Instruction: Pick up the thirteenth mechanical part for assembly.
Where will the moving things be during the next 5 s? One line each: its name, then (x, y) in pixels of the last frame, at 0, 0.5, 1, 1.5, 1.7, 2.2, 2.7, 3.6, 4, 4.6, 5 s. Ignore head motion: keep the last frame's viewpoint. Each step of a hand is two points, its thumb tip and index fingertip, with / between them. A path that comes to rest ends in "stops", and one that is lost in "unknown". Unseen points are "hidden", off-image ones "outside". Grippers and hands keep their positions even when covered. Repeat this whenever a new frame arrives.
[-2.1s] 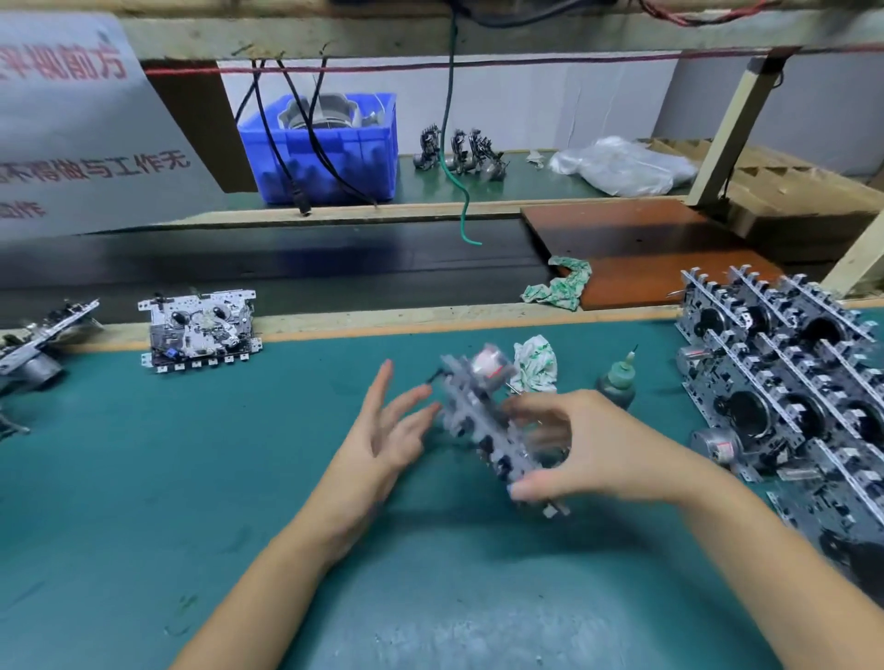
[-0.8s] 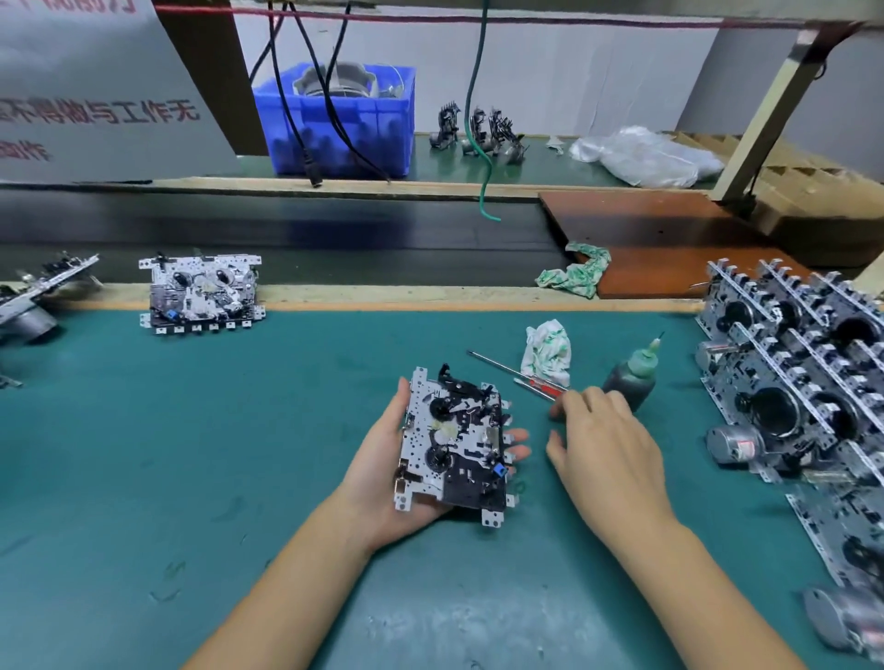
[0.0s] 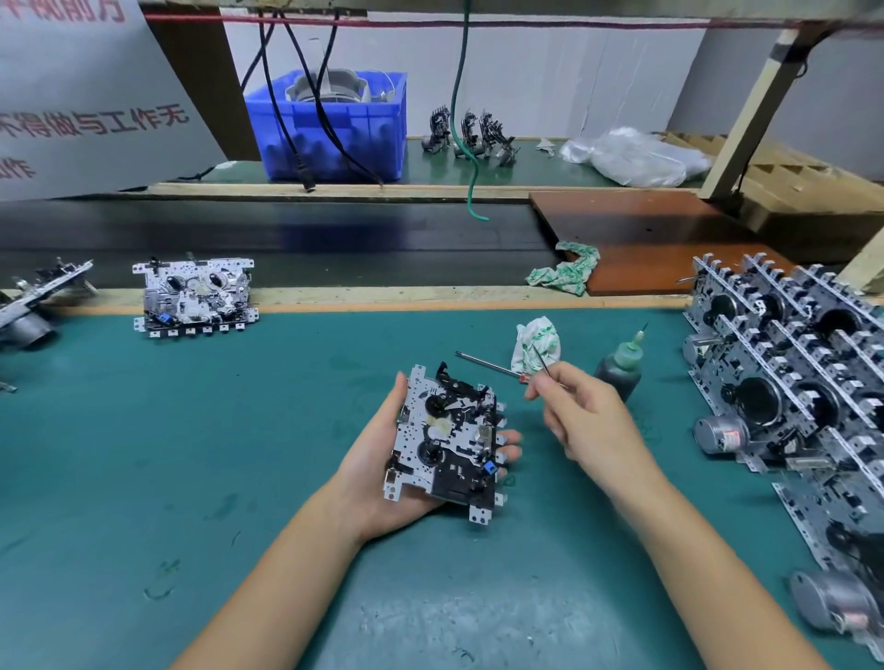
metal cassette deck mechanism: (446, 441) (448, 441) (448, 440) (447, 440) (447, 441) (447, 440) (447, 441) (453, 444) (442, 435) (495, 492) (493, 493)
green-handled screwdriver: (569, 401) (567, 466) (568, 495) (565, 503) (564, 498) (563, 503) (561, 509) (565, 507) (574, 482) (587, 446) (587, 446)
left hand: (407, 370)/(491, 416) (410, 374)/(484, 410) (410, 371)/(483, 410) (412, 372)/(487, 415) (413, 372)/(488, 415) (411, 369)/(486, 414) (403, 373)/(486, 419) (417, 376)/(487, 419) (376, 350)/(491, 414) (398, 379)/(426, 465) (498, 587)/(414, 556)
right hand: (533, 374)/(531, 404) (515, 398)/(522, 467) (490, 433)/(514, 492) (482, 451)/(508, 507) (485, 449)/(510, 500) (485, 444)/(529, 493) (483, 447)/(532, 494) (483, 446)/(543, 508) (549, 393)/(544, 436) (528, 561)/(570, 511) (527, 556)/(592, 550)

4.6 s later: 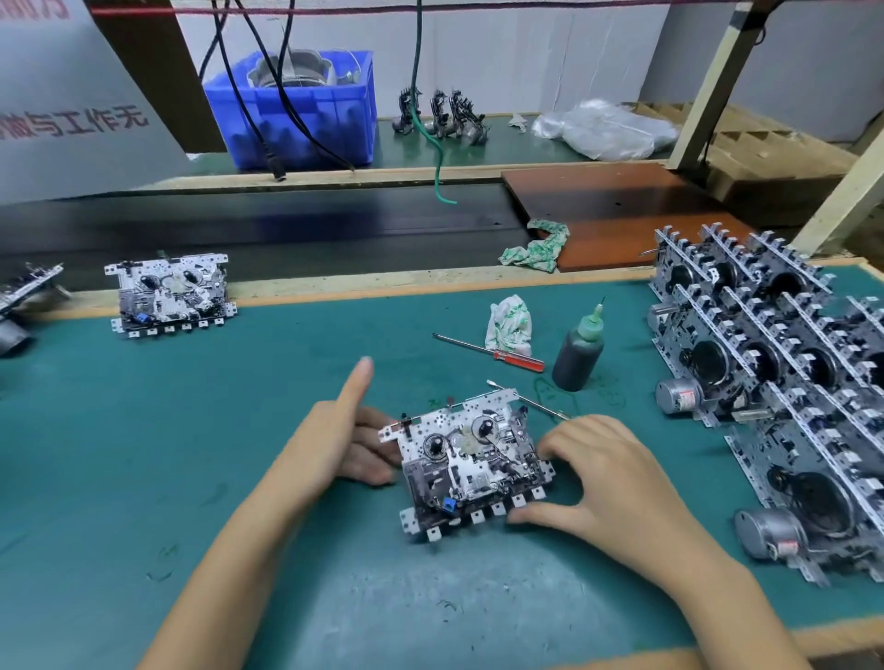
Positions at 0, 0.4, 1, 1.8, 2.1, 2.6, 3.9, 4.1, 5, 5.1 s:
metal cassette deck mechanism: (470, 461) (467, 462) (469, 464) (467, 467) (466, 468) (467, 470) (467, 470) (468, 470) (467, 481) (464, 478)
left hand: (372, 363)/(406, 441) (473, 543)/(397, 523) (463, 546)/(380, 539) (461, 559)/(385, 540) (461, 526)/(375, 543) (466, 569)/(385, 537) (465, 534)/(383, 546) (474, 567)/(377, 542) (396, 457)/(386, 541) (389, 449)/(380, 539)
right hand: (501, 520)/(541, 474) (499, 515)/(559, 506) (503, 520)/(559, 515) (502, 525)/(558, 518) (500, 542)/(558, 523) (497, 533)/(559, 519) (502, 544)/(561, 524) (499, 530)/(563, 522) (508, 436)/(557, 533) (510, 437)/(554, 528)

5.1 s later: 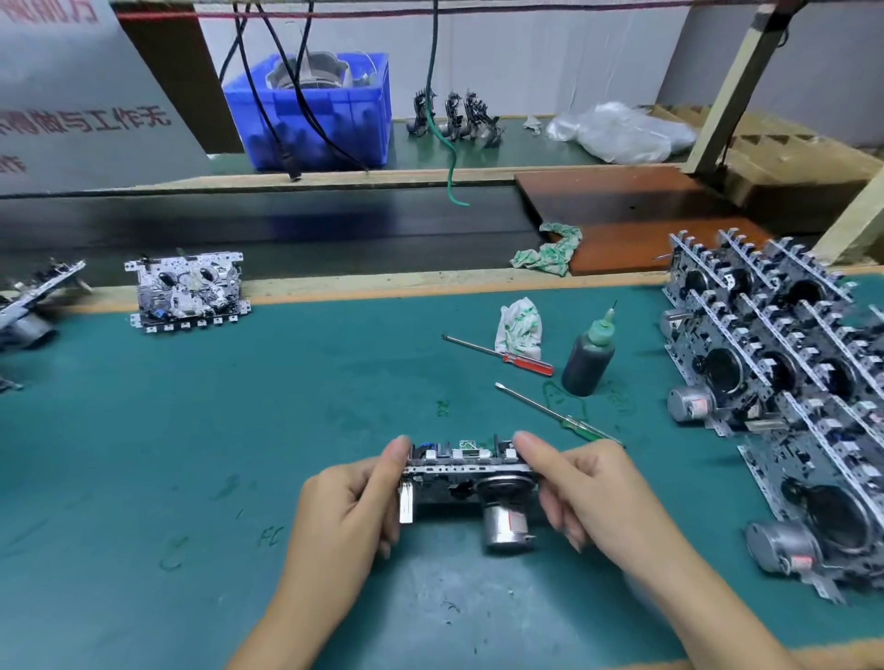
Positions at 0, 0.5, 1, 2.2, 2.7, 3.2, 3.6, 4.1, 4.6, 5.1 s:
metal cassette deck mechanism: (471, 481) (474, 480) (479, 480) (482, 478) (482, 470) (490, 443) (482, 383) (482, 394) stops
dark squeeze bottle with green nozzle: (590, 356) (590, 356) (590, 356) (590, 356) (590, 356) (590, 356) (592, 356) (616, 330) (598, 365) (589, 366)
left hand: (397, 449)/(386, 539) (461, 446)/(466, 415) (485, 447)/(490, 447) (481, 443)/(484, 455) (486, 456)/(484, 451) (505, 487)/(493, 402) (510, 424)/(462, 337) (504, 432)/(462, 351) (504, 431)/(459, 347) (505, 430)/(460, 356)
right hand: (518, 441)/(561, 534) (473, 501)/(483, 443) (471, 493)/(479, 446) (490, 498)/(490, 439) (487, 491)/(491, 447) (590, 419)/(540, 393) (560, 359)/(594, 341) (590, 328)/(604, 312) (581, 345)/(589, 366) (571, 345)/(577, 368)

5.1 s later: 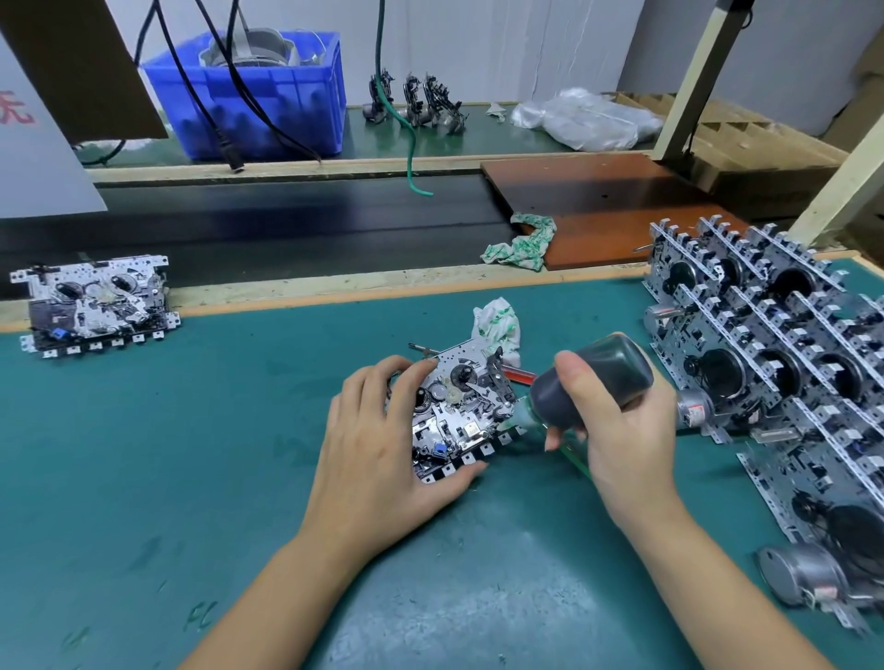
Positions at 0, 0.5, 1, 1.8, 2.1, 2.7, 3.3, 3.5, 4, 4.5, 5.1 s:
metal cassette deck mechanism: (453, 413) (452, 413) (449, 405) (424, 416) (427, 420) (435, 440) (442, 442) (439, 440) (375, 423) (340, 407) (402, 436)
dark squeeze bottle with green nozzle: (586, 384) (588, 384) (587, 334) (577, 361) stops
left hand: (485, 457)/(430, 369) (484, 456)/(429, 368) (479, 453)/(427, 343) (411, 389)/(423, 375) (412, 401)/(450, 396) (419, 406)/(451, 396) (424, 412)/(452, 391) (424, 414)/(452, 391) (364, 362)/(379, 343) (295, 352)/(318, 350) (385, 395)/(415, 387)
right hand: (562, 358)/(567, 383) (563, 356)/(573, 380) (574, 338)/(607, 317) (467, 418)/(491, 365) (454, 452)/(465, 359) (459, 443)/(469, 377) (447, 445)/(446, 400) (446, 448)/(447, 403) (492, 389)/(486, 377) (477, 414)/(472, 408) (495, 430)/(463, 422)

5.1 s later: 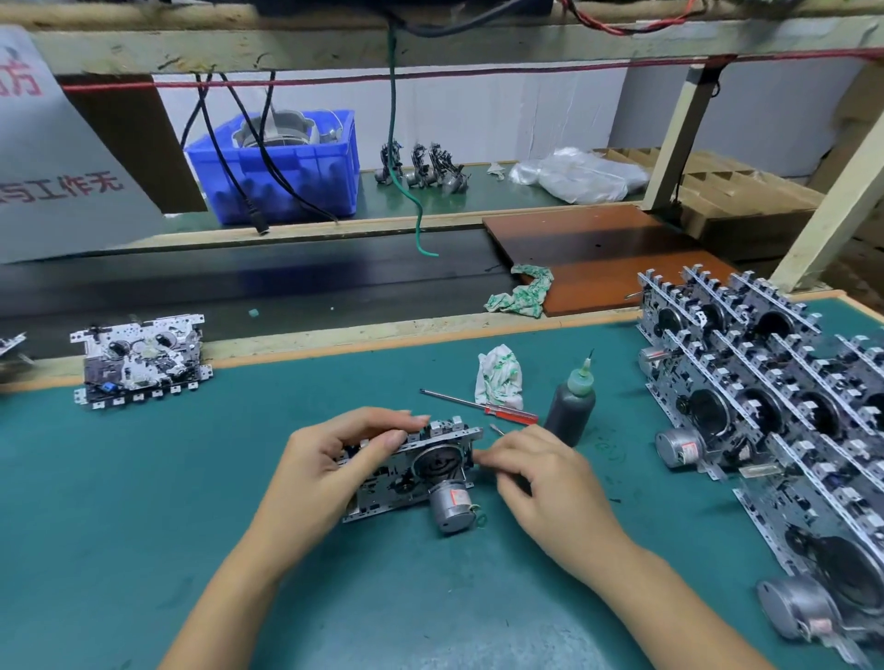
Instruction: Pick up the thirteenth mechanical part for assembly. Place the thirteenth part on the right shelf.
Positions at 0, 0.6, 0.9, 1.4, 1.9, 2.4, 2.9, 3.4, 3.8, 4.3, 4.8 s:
metal cassette deck mechanism: (414, 474) (408, 475) (401, 483) (414, 500) outside outside outside outside outside hidden hidden
left hand: (399, 438)/(425, 430) (403, 433)/(429, 427) (402, 434)/(426, 427) (414, 456)/(395, 454) (866, 283)/(778, 273) outside outside outside (880, 354)/(841, 344) (286, 567)/(283, 555) outside
right hand: (501, 470)/(470, 463) (502, 467)/(469, 458) (500, 446)/(471, 436) (418, 435)/(420, 425) (841, 346)/(869, 335) outside outside outside outside (271, 538)/(283, 529) outside

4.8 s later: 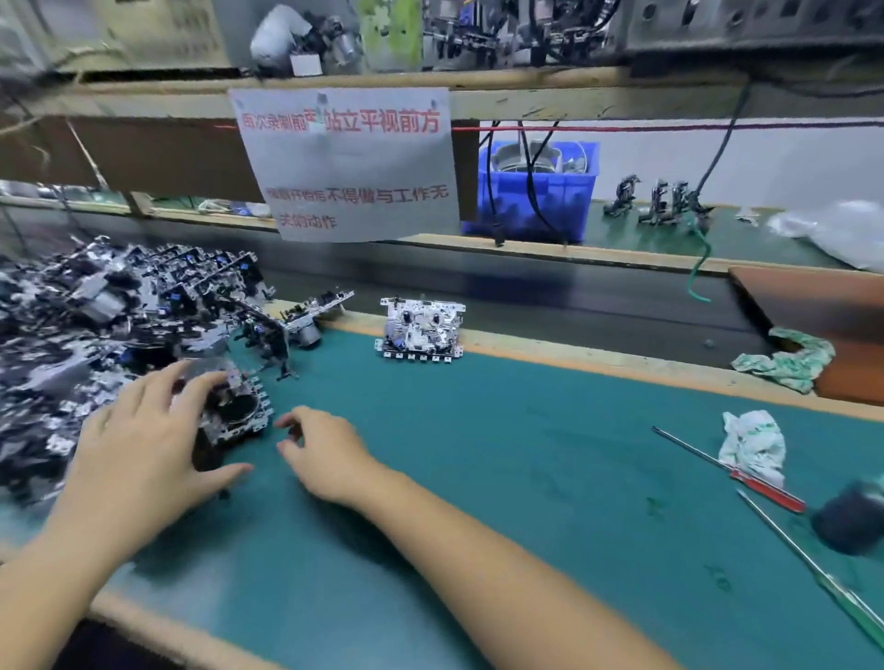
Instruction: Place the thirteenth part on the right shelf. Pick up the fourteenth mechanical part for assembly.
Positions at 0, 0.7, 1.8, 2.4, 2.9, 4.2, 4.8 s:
metal cassette deck mechanism: (186, 421) (382, 480) (699, 562) (699, 560) (702, 564) (680, 564) (690, 521)
left hand: (230, 501)/(206, 405) (396, 487)/(404, 435) (680, 663)/(698, 477) (676, 647)/(694, 473) (684, 658)/(702, 481) (678, 628)/(662, 446) (618, 430)/(717, 492)
right hand: (287, 438)/(281, 418) (416, 446)/(418, 442) (850, 587)/(816, 574) (841, 572)/(814, 559) (719, 652)/(733, 476) (694, 638)/(689, 509) (748, 557)/(646, 544)

